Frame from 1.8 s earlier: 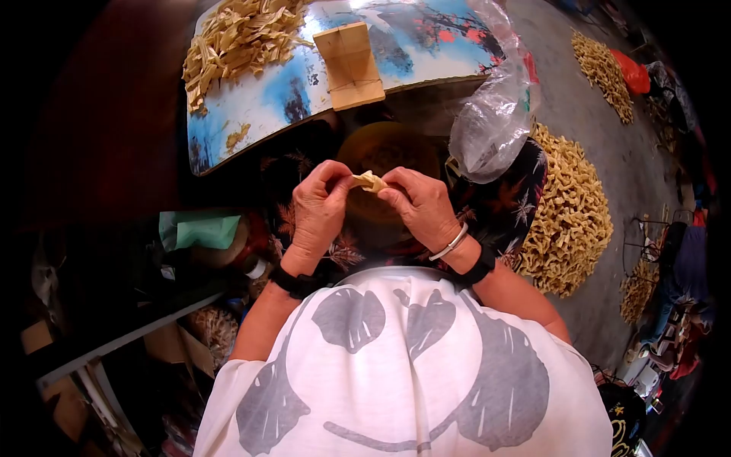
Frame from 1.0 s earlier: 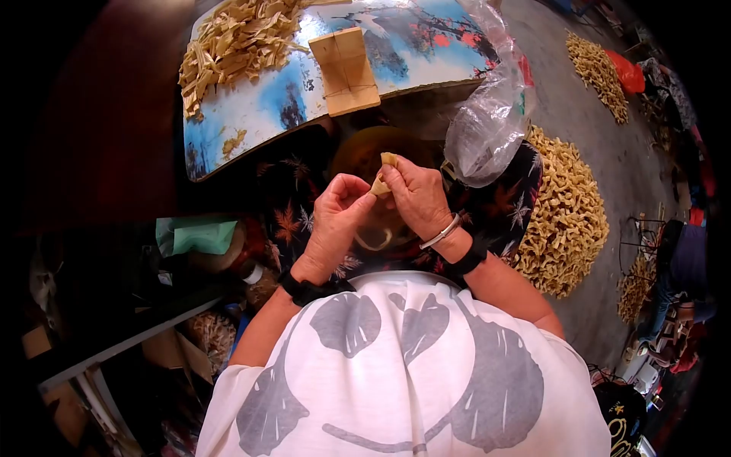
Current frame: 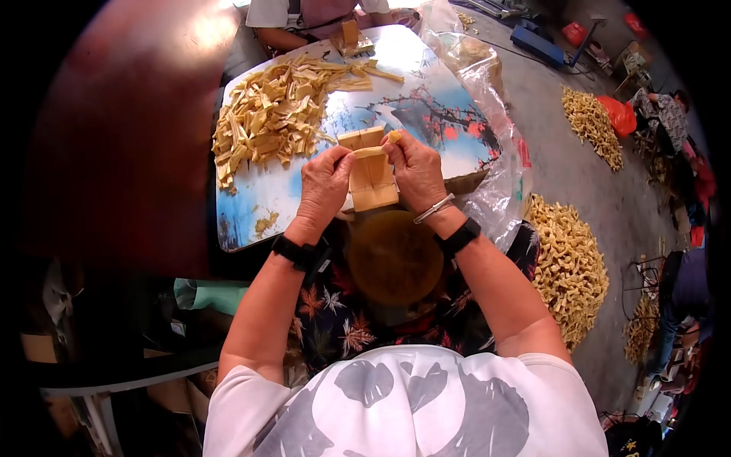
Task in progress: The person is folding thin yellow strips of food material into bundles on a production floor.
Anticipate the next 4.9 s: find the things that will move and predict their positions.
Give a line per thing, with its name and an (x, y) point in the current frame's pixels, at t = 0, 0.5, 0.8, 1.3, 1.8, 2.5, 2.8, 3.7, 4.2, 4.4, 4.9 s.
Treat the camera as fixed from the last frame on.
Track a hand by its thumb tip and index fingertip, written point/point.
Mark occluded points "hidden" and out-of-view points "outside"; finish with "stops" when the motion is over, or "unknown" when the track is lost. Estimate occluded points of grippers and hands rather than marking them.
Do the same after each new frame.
thin yellow tofu skin strip: (367, 152) (334, 206) (367, 213) (387, 282) (399, 275) (406, 278) (406, 271) (379, 263) (401, 270) (392, 262) (390, 254)
left hand: (351, 154)/(348, 156) (336, 177)/(343, 176) (366, 220)/(365, 213) (380, 261)/(389, 268) (392, 289)/(402, 275) (404, 281)/(406, 275) (398, 277)/(396, 267) (387, 266)/(391, 260) (396, 281)/(400, 274) (383, 273)/(385, 272) (379, 277)/(386, 284)
right hand: (386, 143)/(392, 144) (395, 190)/(397, 188) (363, 248)/(376, 225) (386, 285)/(381, 278) (400, 269)/(396, 274) (405, 273)/(398, 278) (410, 269)/(399, 270) (401, 280)/(406, 272) (402, 253)/(403, 258) (391, 260)/(393, 264) (379, 262)/(387, 264)

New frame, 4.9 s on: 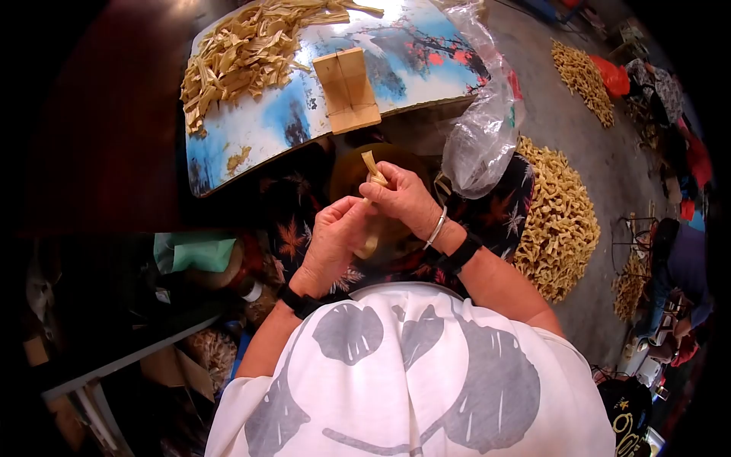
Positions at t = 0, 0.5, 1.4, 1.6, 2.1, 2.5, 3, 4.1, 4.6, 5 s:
thin yellow tofu skin strip: (375, 177) (354, 114) (347, 94) (334, 77) (329, 72) (283, 135) (375, 171) (390, 206) (378, 210) (374, 203)
left hand: (364, 201)/(372, 210) (338, 126)/(336, 128) (347, 85)/(352, 87) (346, 82)/(345, 85) (340, 73)/(341, 76) (270, 80)/(269, 79) (376, 177)/(375, 161) (380, 206)/(387, 191) (368, 203)/(378, 188) (366, 201)/(367, 200)
right hand: (363, 186)/(372, 189) (374, 92)/(372, 103) (361, 101)/(370, 110) (357, 86)/(364, 86) (352, 78)/(356, 79) (392, 96)/(376, 102) (362, 177)/(373, 156) (393, 189)/(389, 198) (386, 201)/(373, 207) (384, 198)/(378, 208)

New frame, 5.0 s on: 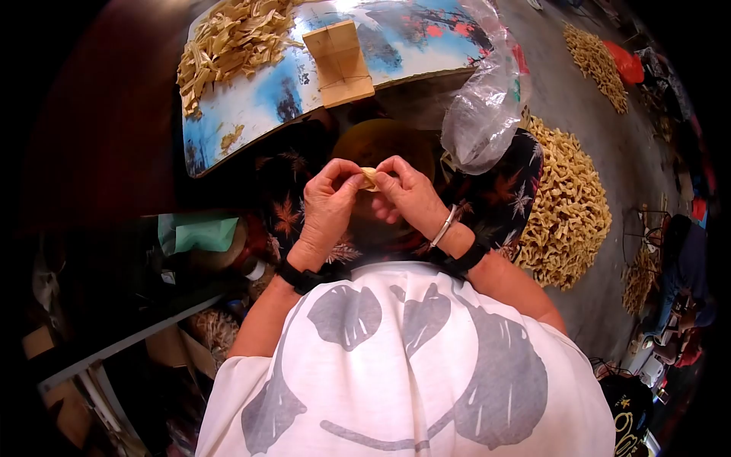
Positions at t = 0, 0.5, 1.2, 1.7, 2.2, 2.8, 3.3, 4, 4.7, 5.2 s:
thin yellow tofu skin strip: (368, 178) (357, 165) (377, 162) (371, 154) (332, 47) (302, 93) (370, 174) (378, 192) (370, 180) (359, 164)
left hand: (360, 176)/(361, 175) (360, 172)/(362, 160) (362, 173)/(365, 181) (363, 165)/(369, 168) (315, 51)/(316, 59) (301, 79)/(315, 79) (357, 176)/(366, 183) (372, 194)/(373, 177) (362, 176)/(363, 177) (355, 171)/(362, 162)
right hand: (378, 173)/(373, 183) (368, 181)/(374, 176) (365, 171)/(366, 170) (374, 135)/(374, 143) (353, 36)/(364, 37) (375, 80)/(385, 83) (365, 176)/(362, 168) (376, 175)/(378, 177) (375, 174)/(368, 180) (375, 173)/(377, 182)

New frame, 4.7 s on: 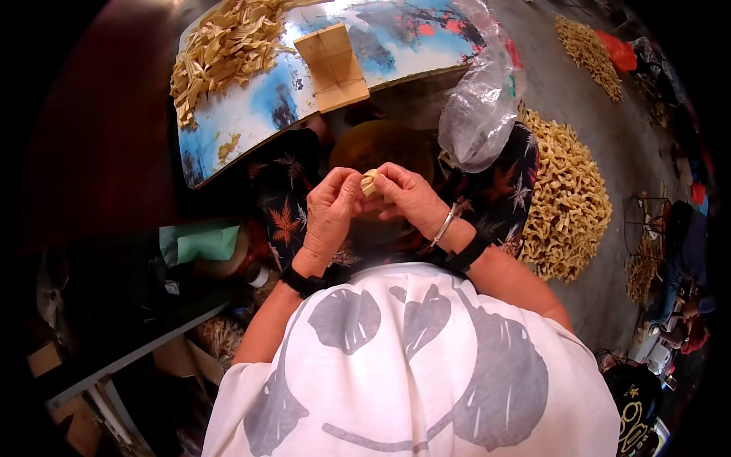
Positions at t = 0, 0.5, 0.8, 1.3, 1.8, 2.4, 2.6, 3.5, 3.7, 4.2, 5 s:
thin yellow tofu skin strip: (369, 183) (357, 168) (364, 163) (358, 172) (324, 56) (305, 109) (323, 120) (360, 221) (370, 213) (388, 202) (373, 179)
left hand: (361, 180)/(362, 181) (354, 175)/(360, 166) (365, 184)/(371, 178) (343, 177)/(352, 188) (307, 57)/(310, 68) (300, 84)/(310, 79) (323, 108)/(326, 103) (387, 227)/(393, 210) (379, 192)/(384, 193) (379, 194)/(381, 186) (367, 176)/(367, 173)
right hand: (373, 177)/(367, 183) (374, 176)/(377, 184) (366, 163)/(371, 158) (366, 154)/(370, 153) (340, 43)/(347, 43) (370, 72)/(369, 78) (368, 106)/(378, 102) (373, 218)/(365, 210) (372, 215)/(373, 209) (385, 171)/(383, 177) (380, 176)/(367, 181)

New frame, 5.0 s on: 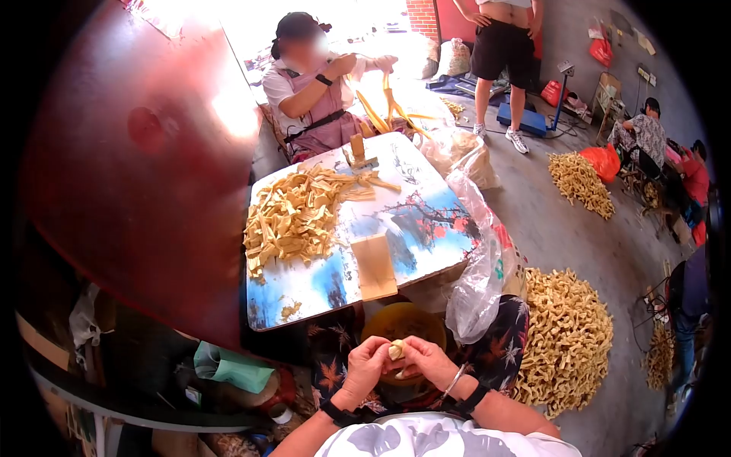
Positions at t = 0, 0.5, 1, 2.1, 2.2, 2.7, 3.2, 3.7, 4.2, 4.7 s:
thin yellow tofu skin strip: (396, 351) (393, 339) (393, 342) (381, 288) (375, 269) (370, 256) (368, 329) (411, 330) (398, 361) (405, 351)
left hand: (393, 348)/(392, 346) (377, 337)/(381, 335) (395, 347)/(395, 339) (371, 293)/(371, 300) (366, 272)/(365, 275) (361, 254)/(361, 259) (364, 313)/(361, 312) (378, 343)/(399, 355) (377, 346)/(381, 347) (395, 354)/(398, 350)
right hand: (402, 349)/(392, 352) (413, 342)/(413, 347) (397, 340)/(401, 334) (390, 280)/(391, 282) (385, 258)/(388, 260) (383, 257)/(388, 256) (384, 335)/(392, 313) (396, 343)/(396, 335) (412, 355)/(407, 356) (408, 342)/(411, 344)

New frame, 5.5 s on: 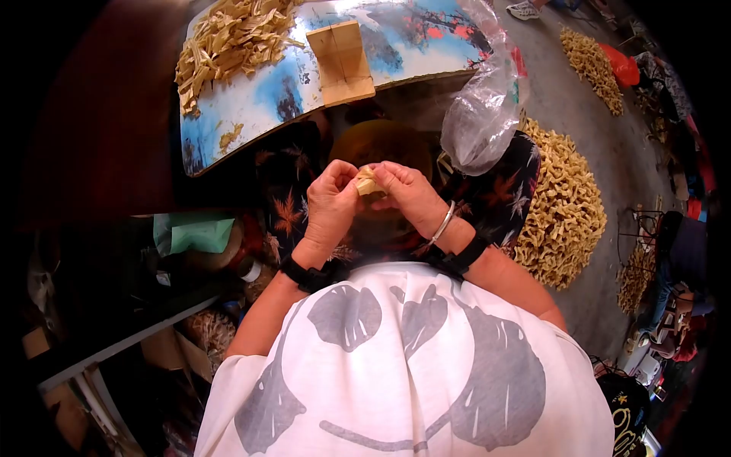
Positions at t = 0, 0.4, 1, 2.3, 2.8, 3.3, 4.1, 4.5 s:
thin yellow tofu skin strip: (367, 181) (363, 171) (375, 166) (304, 125) (370, 129) (382, 187) (366, 181) (364, 165)
left hand: (361, 178)/(362, 174) (344, 166)/(348, 163) (379, 183)/(389, 182) (308, 53)/(311, 61) (365, 137)/(371, 135) (368, 189)/(374, 182) (356, 178)/(366, 159) (357, 169)/(354, 164)
right hand: (376, 167)/(364, 173) (383, 169)/(388, 170) (370, 172)/(375, 168) (361, 49)/(364, 46) (358, 136)/(361, 124) (381, 181)/(384, 177) (377, 173)/(364, 176) (372, 166)/(365, 171)

